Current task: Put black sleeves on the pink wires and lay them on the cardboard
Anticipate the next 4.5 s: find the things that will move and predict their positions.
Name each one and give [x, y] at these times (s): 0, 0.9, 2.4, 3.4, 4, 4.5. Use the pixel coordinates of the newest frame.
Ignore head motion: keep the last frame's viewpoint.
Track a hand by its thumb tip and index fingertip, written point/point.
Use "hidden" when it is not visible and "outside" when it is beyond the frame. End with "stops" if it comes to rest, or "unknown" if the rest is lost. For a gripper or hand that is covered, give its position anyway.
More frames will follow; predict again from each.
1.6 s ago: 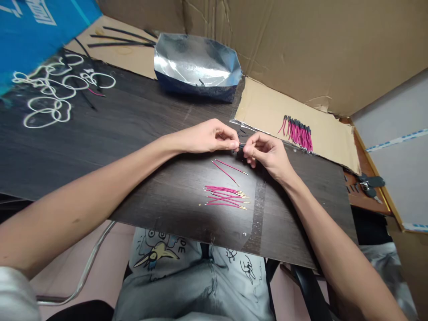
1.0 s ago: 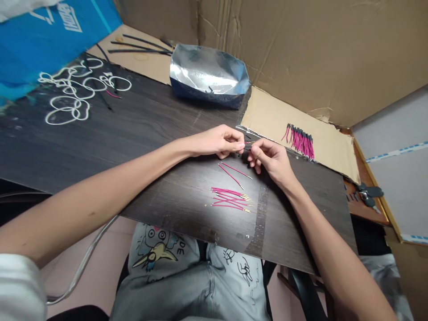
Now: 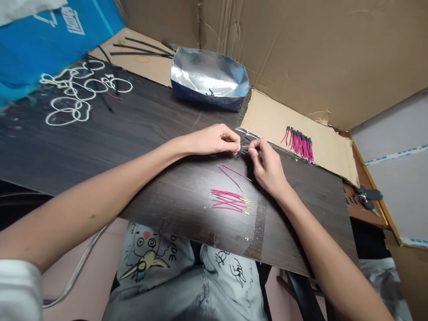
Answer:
small bunch of pink wires with black sleeves: [241, 148] [242, 160] [283, 128] hidden hidden hidden
bundle of pink wires: [229, 201] [229, 201] [229, 201] [229, 201] [232, 175] [238, 171]
left hand: [239, 152]/[235, 159] [238, 162]/[229, 166] [251, 140]/[252, 138] [236, 201]/[238, 173] [232, 178]/[229, 178] [234, 172]/[228, 175]
right hand: [252, 149]/[251, 154] [245, 160]/[251, 159] [282, 138]/[279, 145] [264, 148]/[262, 151] [247, 148]/[244, 135] [245, 149]/[247, 150]

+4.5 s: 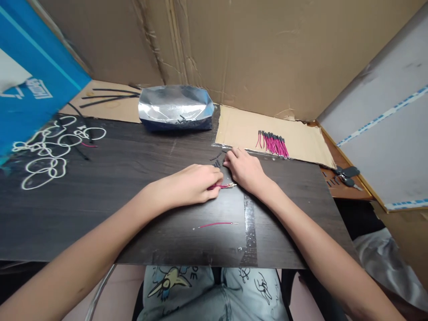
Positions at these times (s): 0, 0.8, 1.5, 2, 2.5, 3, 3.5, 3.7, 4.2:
bundle of pink wires: [221, 186] [213, 190] stops
left hand: [217, 189]/[212, 193] [217, 171]/[214, 176] [221, 165]/[220, 173] [222, 163]/[220, 172] [224, 168]/[223, 175] stops

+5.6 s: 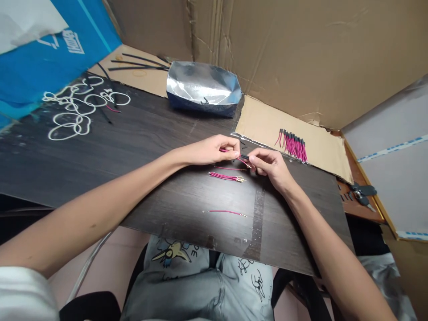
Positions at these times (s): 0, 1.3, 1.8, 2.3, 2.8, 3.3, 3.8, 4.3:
small bunch of pink wires with black sleeves: [237, 157] [231, 147] [234, 148] [234, 150] [234, 154] [233, 149] [242, 144] [266, 138]
left hand: [242, 158]/[233, 161] [238, 144]/[231, 149] [238, 147]/[232, 152] [238, 150]/[234, 154] [241, 155]/[239, 160] [241, 147]/[237, 152] [251, 146]/[248, 151] [246, 145]/[249, 141]
right hand: [248, 158]/[248, 165] [240, 160]/[238, 161] [254, 149]/[253, 155] [254, 154]/[251, 156] [247, 156]/[251, 154] [247, 152]/[246, 154] [237, 156]/[239, 158] [258, 149]/[257, 155]

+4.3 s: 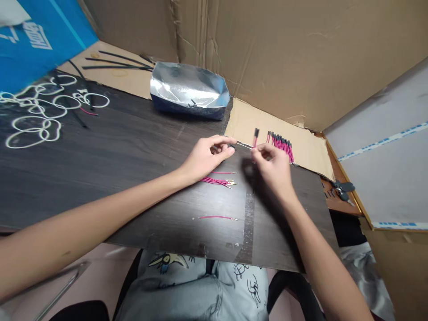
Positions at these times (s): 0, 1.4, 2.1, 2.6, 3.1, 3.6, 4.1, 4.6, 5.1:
bundle of pink wires: [217, 181] [223, 182] [227, 173] [229, 167] [231, 159] [228, 165] stops
left hand: [236, 150]/[239, 146] [220, 183]/[216, 181] [223, 182]/[222, 181] [227, 169]/[219, 174] [234, 161]/[222, 165] [229, 162]/[222, 172] [228, 163]/[223, 175] [226, 158]/[228, 161] [227, 162]/[223, 168]
right hand: [248, 153]/[247, 159] [235, 153]/[231, 147] [225, 155]/[226, 157] [237, 155]/[240, 157] [239, 154]/[243, 153] [235, 157]/[233, 157] [235, 156]/[233, 157] [231, 160]/[230, 159] [231, 160]/[231, 159]

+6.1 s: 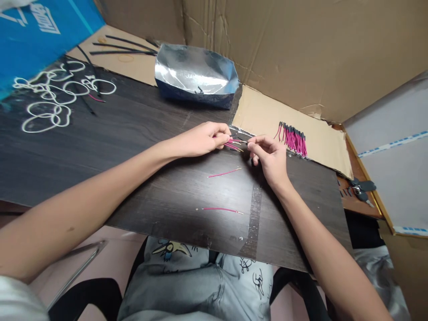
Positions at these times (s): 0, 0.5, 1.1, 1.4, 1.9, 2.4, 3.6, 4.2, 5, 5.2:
left hand: [232, 139]/[226, 146] [232, 141]/[228, 147] [231, 138]/[227, 143] [231, 138]/[228, 144] [236, 143]/[231, 150] [237, 147]/[232, 152] [232, 133]/[224, 136] [232, 134]/[226, 138] [232, 137]/[230, 142] [232, 138]/[231, 142]
right hand: [248, 144]/[249, 146] [243, 146]/[243, 146] [242, 147]/[246, 143] [244, 145]/[246, 147] [241, 149]/[247, 141] [240, 153]/[245, 151] [246, 142]/[249, 149] stops

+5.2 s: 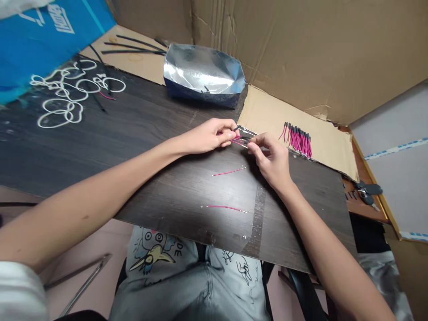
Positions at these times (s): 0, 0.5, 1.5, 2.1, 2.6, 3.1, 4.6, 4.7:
right hand: [252, 143]/[250, 146] [249, 143]/[248, 145] [248, 144]/[254, 138] [254, 139]/[254, 137] [254, 136]/[253, 140] [252, 139]/[251, 142] [262, 128]/[252, 136] [259, 129]/[252, 138]

